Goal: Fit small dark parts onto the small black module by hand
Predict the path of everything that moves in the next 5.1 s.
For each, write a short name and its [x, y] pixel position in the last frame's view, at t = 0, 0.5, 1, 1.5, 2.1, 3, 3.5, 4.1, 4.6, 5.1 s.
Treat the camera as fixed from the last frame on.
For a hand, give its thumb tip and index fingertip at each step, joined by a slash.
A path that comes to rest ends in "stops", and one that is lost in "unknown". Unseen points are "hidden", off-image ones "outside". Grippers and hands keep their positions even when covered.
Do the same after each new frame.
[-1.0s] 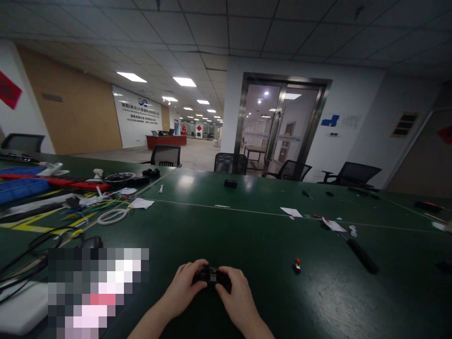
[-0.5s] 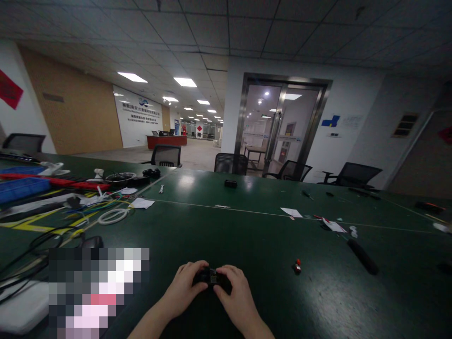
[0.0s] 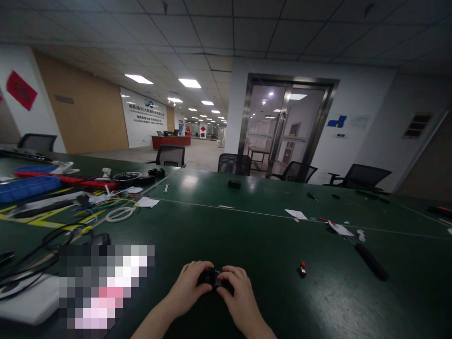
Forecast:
small dark square part: [218, 280] [221, 275] [232, 270] [240, 266] [247, 262] [251, 261] [251, 259] [228, 268] [218, 280] [217, 280]
right hand: [223, 290]/[217, 281] [225, 282]/[221, 273] [234, 276]/[232, 263] [242, 270]/[240, 260] [249, 266]/[248, 257] [253, 265]/[253, 256] [252, 264]/[252, 256] [232, 274]/[230, 263] [222, 287]/[214, 277] [223, 288]/[214, 278]

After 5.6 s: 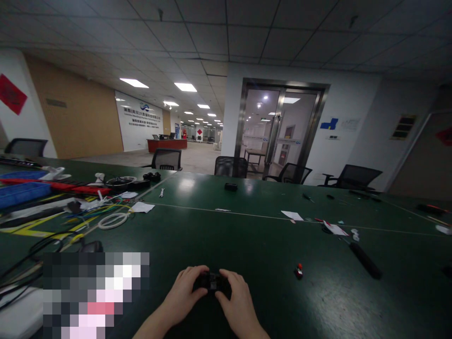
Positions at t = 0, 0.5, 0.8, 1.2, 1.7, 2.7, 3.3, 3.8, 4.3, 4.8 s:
small dark square part: [213, 283] [213, 283] [213, 282] [213, 281] [213, 282] [217, 283] [226, 272] [240, 265] [252, 262] [255, 262]
right hand: [222, 294]/[219, 271] [222, 293]/[220, 272] [222, 291]/[220, 273] [222, 290]/[220, 272] [219, 294]/[215, 276] [220, 290]/[215, 281] [230, 279]/[228, 268] [241, 273]/[240, 259] [252, 268]/[254, 257] [257, 266]/[258, 257]

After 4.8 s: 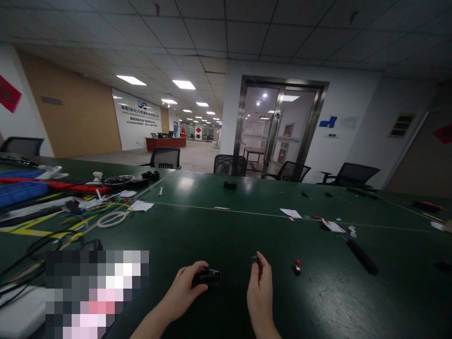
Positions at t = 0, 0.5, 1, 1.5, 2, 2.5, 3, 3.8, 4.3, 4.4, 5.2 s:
small dark square part: [254, 259] [255, 259] [253, 259] [252, 259] [251, 259] [242, 258] [228, 264] [221, 270] [213, 278] [213, 281] [213, 286]
right hand: [256, 263]/[257, 254] [256, 263]/[257, 255] [255, 264]/[256, 255] [254, 263]/[255, 255] [253, 263]/[254, 254] [243, 263]/[243, 253] [229, 269]/[229, 258] [222, 274]/[221, 265] [214, 286]/[212, 276] [214, 286]/[212, 277] [210, 295]/[212, 282]

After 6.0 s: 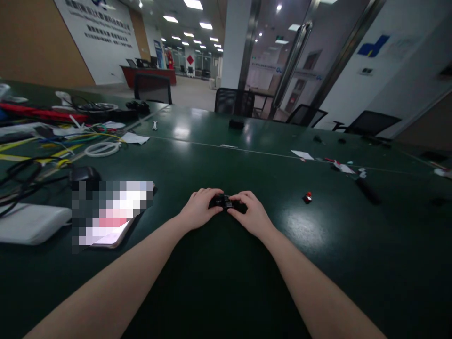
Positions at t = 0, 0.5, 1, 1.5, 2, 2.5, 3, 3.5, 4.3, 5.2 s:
small dark square part: [228, 203] [229, 203] [230, 204] [232, 202] [243, 190] [266, 182] [272, 183] [265, 184] [238, 195] [231, 205]
right hand: [231, 211]/[229, 200] [233, 211]/[229, 201] [234, 211]/[229, 204] [235, 207]/[230, 203] [245, 195]/[242, 187] [269, 186]/[267, 180] [277, 185]/[272, 182] [269, 186]/[266, 182] [243, 199]/[239, 191] [234, 212]/[228, 200]

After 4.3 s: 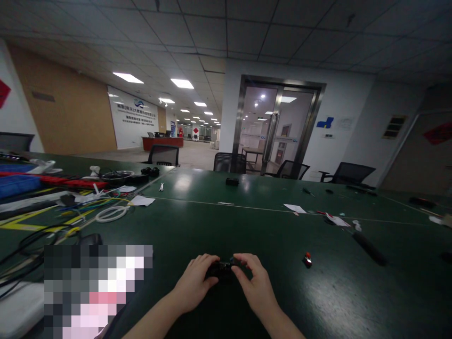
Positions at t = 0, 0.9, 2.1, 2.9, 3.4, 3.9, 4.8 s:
small dark square part: [232, 262] [225, 274] [225, 274] stops
right hand: [236, 266]/[233, 257] [229, 282]/[223, 267] [229, 284]/[224, 267] [231, 284]/[227, 262] stops

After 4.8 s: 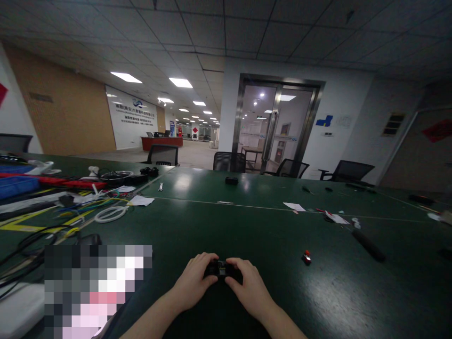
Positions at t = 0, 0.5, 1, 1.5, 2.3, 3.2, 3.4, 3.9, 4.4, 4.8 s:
small dark square part: [222, 270] [221, 271] [222, 271] [224, 274] [225, 269] [242, 255] [245, 250] [258, 245] [257, 249] [245, 251]
left hand: [212, 278]/[219, 261] [211, 278]/[219, 262] [214, 281]/[220, 262] [212, 282]/[221, 266] [212, 280]/[219, 262] [209, 281]/[215, 261] [201, 285]/[208, 264] [199, 285]/[207, 263] [200, 285]/[208, 263] [201, 289]/[210, 266]
right hand: [230, 280]/[226, 262] [229, 280]/[226, 263] [229, 281]/[224, 264] [228, 284]/[221, 270] [227, 276]/[223, 268] [244, 262]/[241, 249] [248, 256]/[244, 243] [260, 251]/[258, 241] [258, 253]/[258, 243] [246, 258]/[246, 247]

